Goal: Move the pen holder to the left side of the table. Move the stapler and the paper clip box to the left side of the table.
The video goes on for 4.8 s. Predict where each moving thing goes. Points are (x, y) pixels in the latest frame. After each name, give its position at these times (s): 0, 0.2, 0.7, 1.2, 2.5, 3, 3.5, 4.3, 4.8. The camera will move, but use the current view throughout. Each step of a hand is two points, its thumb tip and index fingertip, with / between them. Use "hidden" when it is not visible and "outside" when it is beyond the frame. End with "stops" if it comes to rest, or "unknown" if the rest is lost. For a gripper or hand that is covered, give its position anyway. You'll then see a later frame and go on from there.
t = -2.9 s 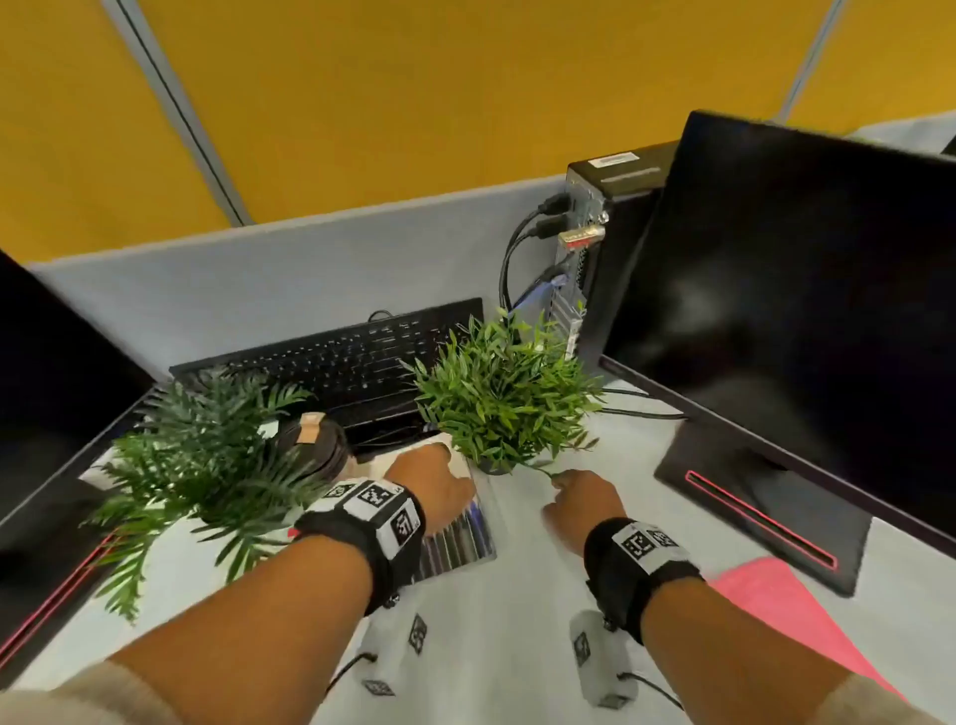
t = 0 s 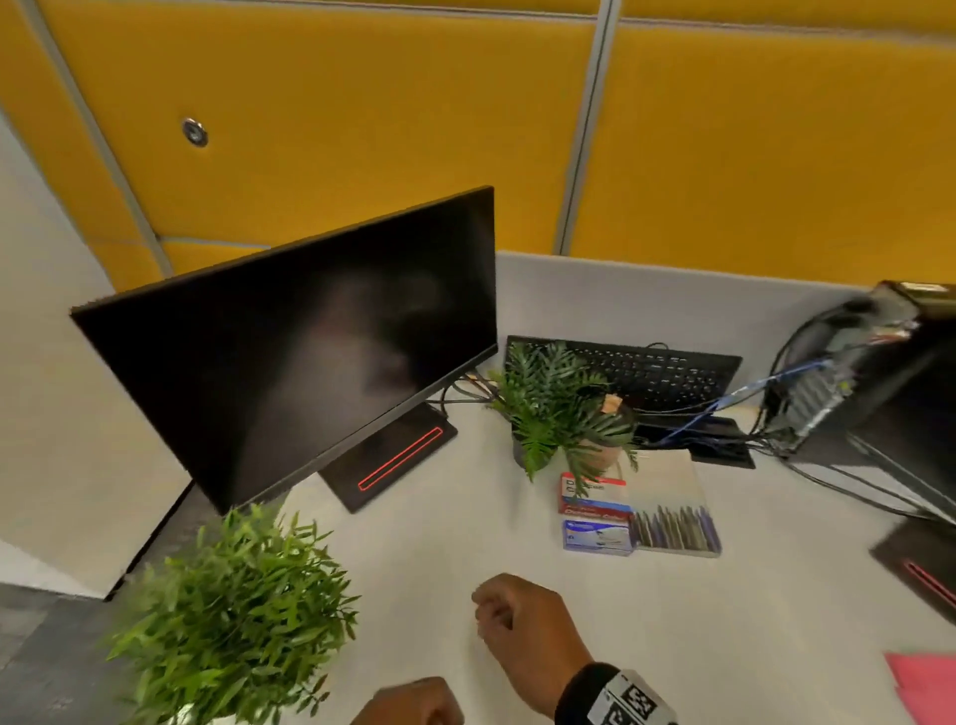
flat pen holder with pen pattern: (668, 502) (668, 502) (661, 496) (678, 504) (557, 505) (387, 555) (385, 571) stops
left hand: (485, 698)/(481, 694) (596, 600)/(596, 597) (697, 533)/(677, 530) (696, 536)/(679, 534) (507, 529)/(488, 486) (441, 582)/(427, 561) (429, 610)/(407, 581) (590, 536)/(586, 519) (578, 549)/(576, 536)
right hand: (487, 617)/(467, 612) (593, 576)/(583, 570) (704, 521)/(714, 515) (705, 523)/(718, 527) (574, 533)/(571, 518) (413, 572)/(411, 576) (440, 553)/(445, 548) (615, 507)/(610, 490) (610, 525)/(607, 490)

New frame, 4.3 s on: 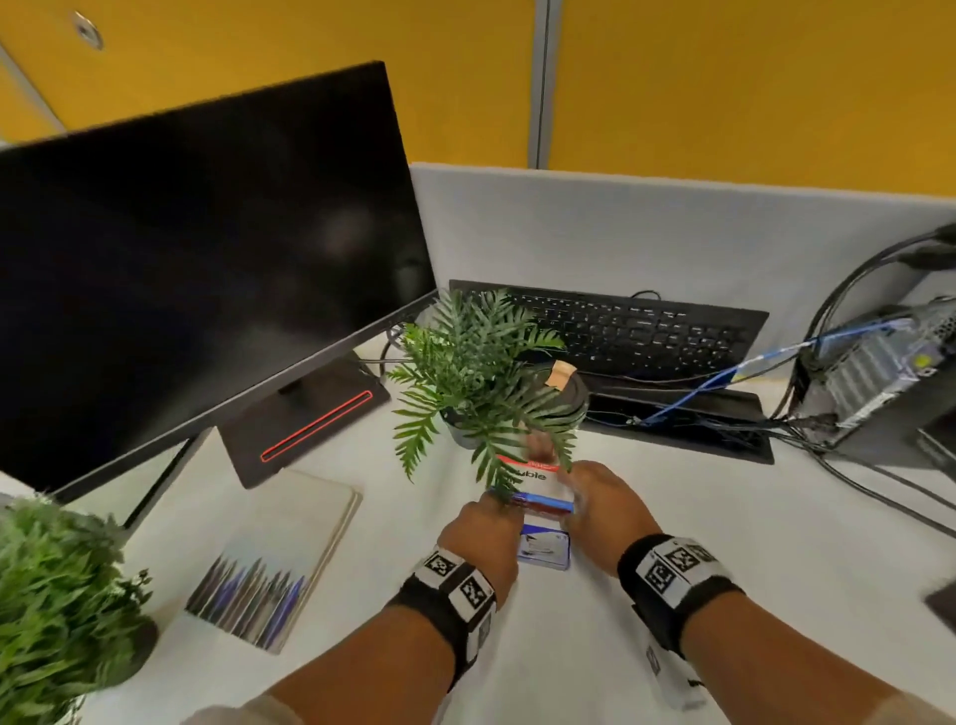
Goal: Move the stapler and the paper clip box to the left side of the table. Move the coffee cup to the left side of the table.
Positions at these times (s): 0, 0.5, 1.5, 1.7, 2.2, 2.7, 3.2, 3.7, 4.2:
red and white Double Clip box: (536, 486) (525, 498) (283, 501) stops
blue stapler box: (544, 546) (544, 546) (544, 546) (544, 546) (407, 550) (256, 557) (261, 568) stops
left hand: (512, 544)/(517, 519) (492, 560)/(499, 540) (295, 579)/(285, 505) (294, 584)/(288, 506) (298, 613)/(274, 553) (244, 656)/(253, 603) (277, 619)/(276, 612) (463, 543)/(461, 541) (419, 531)/(417, 523)
right hand: (556, 508)/(555, 484) (541, 531)/(548, 485) (296, 532)/(306, 494) (415, 564)/(400, 536) (415, 580)/(413, 566) (243, 592)/(250, 572) (290, 588)/(297, 577) (590, 488)/(612, 449) (542, 426)/(568, 363)

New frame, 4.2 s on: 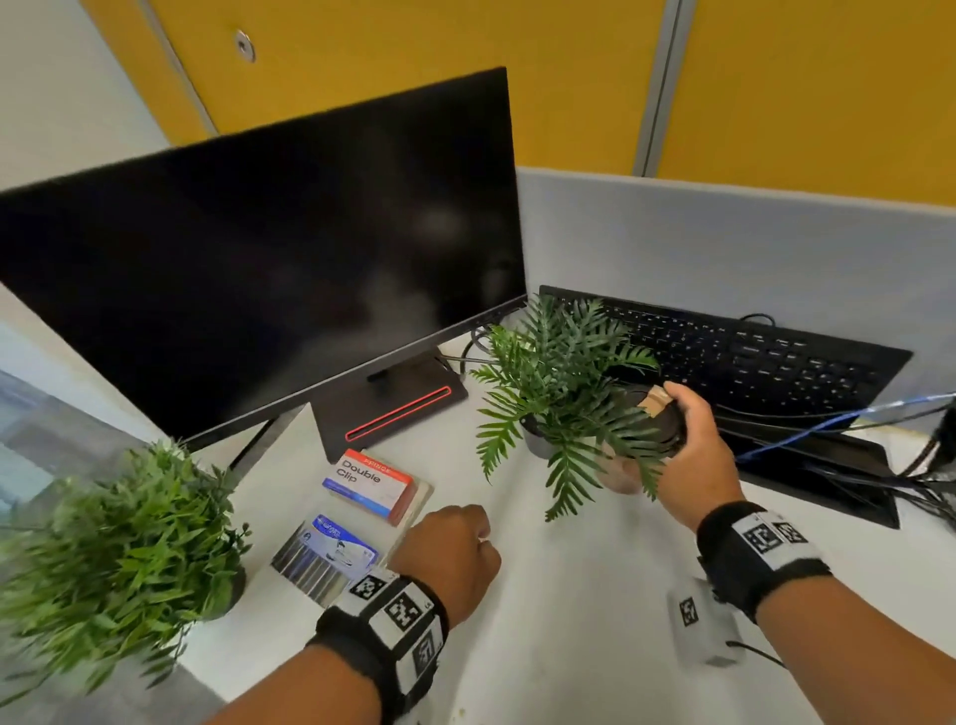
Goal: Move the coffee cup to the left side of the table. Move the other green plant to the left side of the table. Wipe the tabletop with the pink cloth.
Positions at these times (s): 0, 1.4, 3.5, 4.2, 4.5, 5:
coffee cup with black lid: (639, 437) (419, 425) (402, 424) stops
dark green potted fern: (563, 389) (563, 389) (474, 371) (486, 381) stops
left hand: (491, 533)/(488, 524) (392, 534)/(405, 481) (447, 427)/(437, 361) (535, 601)/(545, 547) outside/(724, 699) outside
right hand: (627, 447)/(663, 383) (393, 450)/(406, 408) (509, 402)/(495, 397) (669, 537)/(643, 524) outside outside

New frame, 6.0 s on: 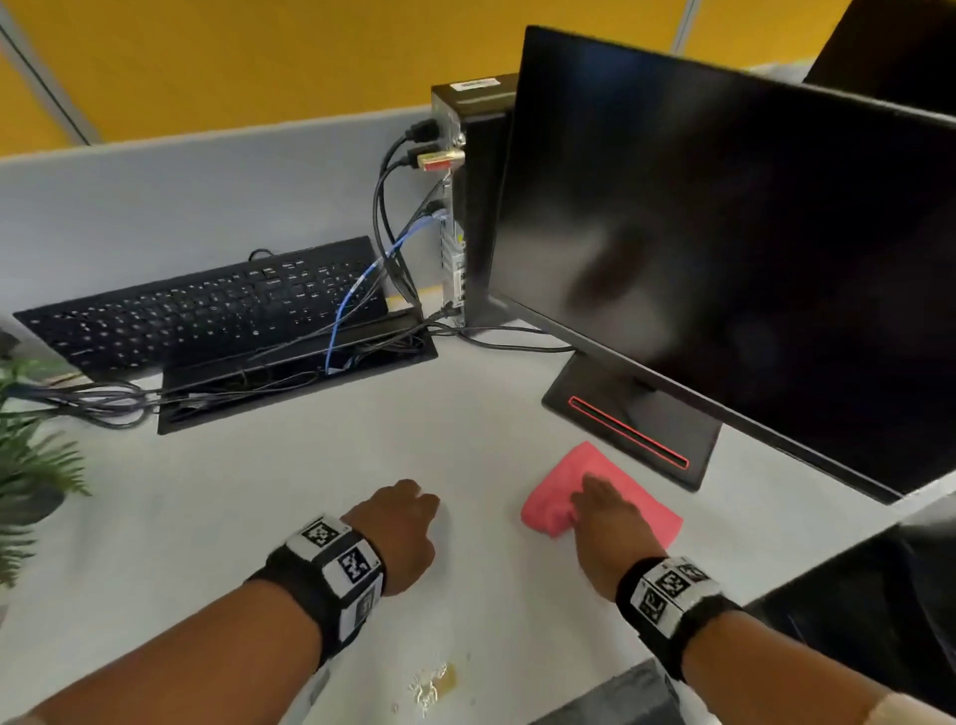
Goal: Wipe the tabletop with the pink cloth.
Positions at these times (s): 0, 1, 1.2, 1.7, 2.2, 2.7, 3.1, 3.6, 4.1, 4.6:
pink cloth: (595, 496) (414, 570) (453, 481) (370, 403) (371, 576) (425, 393) (319, 411) (297, 580) (372, 404) (198, 465)
left hand: (427, 530)/(435, 491) (318, 548)/(350, 499) (315, 541)/(331, 481) (282, 537)/(325, 477) (276, 557)/(319, 498) (293, 535)/(317, 478) (269, 536)/(303, 484) (206, 624)/(257, 554) (195, 607)/(224, 536) (177, 617)/(207, 550)
right hand: (582, 521)/(571, 500) (428, 586)/(410, 599) (450, 445)/(444, 492) (366, 406)/(356, 414) (384, 590)/(365, 605) (431, 369)/(427, 380) (303, 428)/(308, 421) (296, 601)/(278, 614) (384, 387)/(372, 406) (182, 486)/(180, 470)

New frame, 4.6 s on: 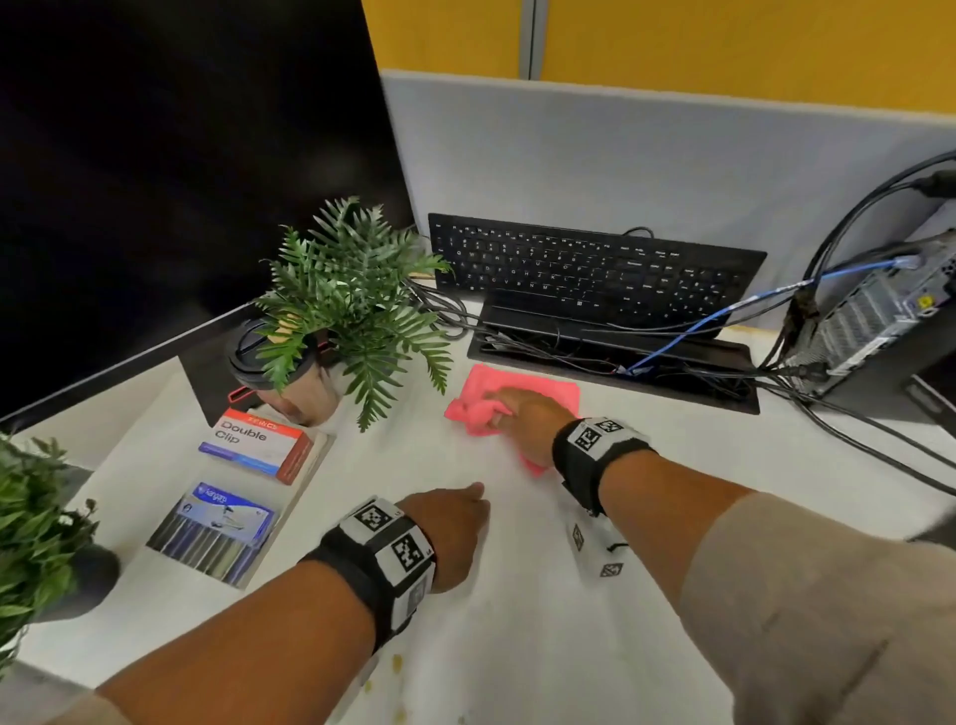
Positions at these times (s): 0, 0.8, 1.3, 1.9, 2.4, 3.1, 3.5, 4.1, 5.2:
pink cloth: (505, 407) (611, 482) (495, 392) (426, 591) (575, 396) (382, 523) (370, 667) (405, 495) (431, 516)
left hand: (458, 537)/(488, 488) (372, 577)/(412, 516) (391, 549)/(429, 504) (347, 569)/(355, 566) (395, 571)/(426, 523) (307, 581)/(320, 574) (303, 588)/(324, 568) (306, 556)/(335, 534) (323, 624)/(350, 599)
right hand: (487, 418)/(482, 400) (629, 428)/(598, 477) (471, 392)/(479, 378) (426, 610)/(410, 609) (583, 377)/(572, 397) (341, 567)/(341, 559) (388, 645)/(390, 676) (388, 519)/(373, 517) (420, 510)/(418, 517)

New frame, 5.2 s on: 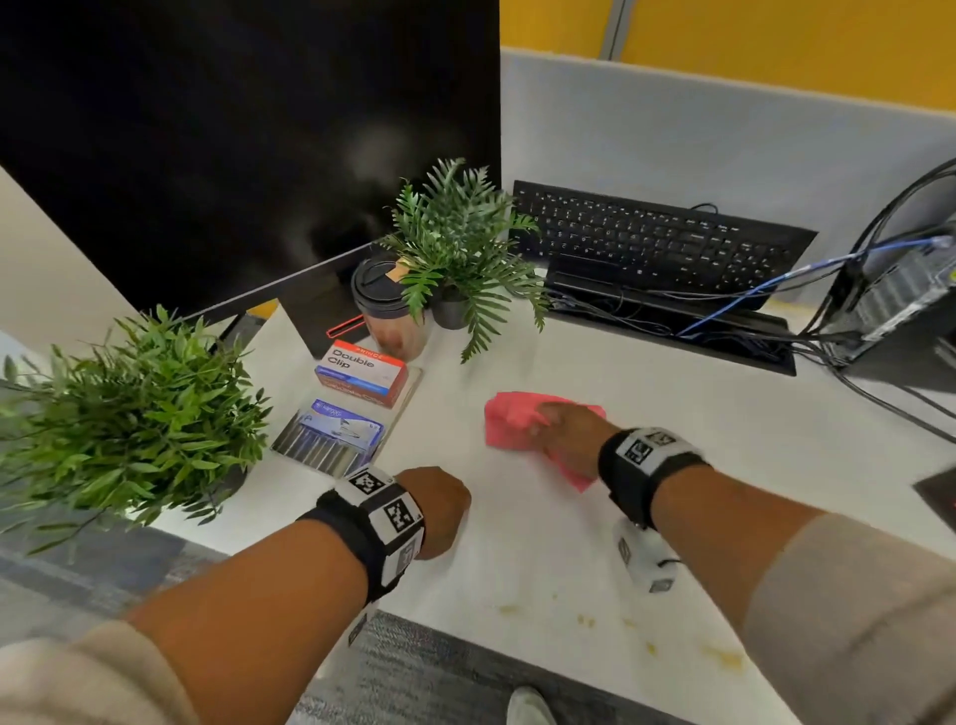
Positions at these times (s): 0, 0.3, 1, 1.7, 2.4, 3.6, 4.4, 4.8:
pink cloth: (535, 428) (516, 540) (577, 498) (584, 631) (660, 427) (749, 534) (565, 626) (713, 724)
left hand: (437, 514)/(451, 502) (449, 520)/(460, 515) (477, 555)/(491, 537) (506, 535)/(530, 506) (567, 534)/(587, 498) (596, 588)/(622, 548) (563, 562)/(593, 524) (553, 581)/(582, 539)
right hand: (523, 424)/(526, 426) (508, 567)/(482, 558) (587, 475)/(581, 495) (599, 669)/(557, 614) (662, 419)/(666, 440) (751, 543)/(731, 530) (534, 676)/(510, 625) outside

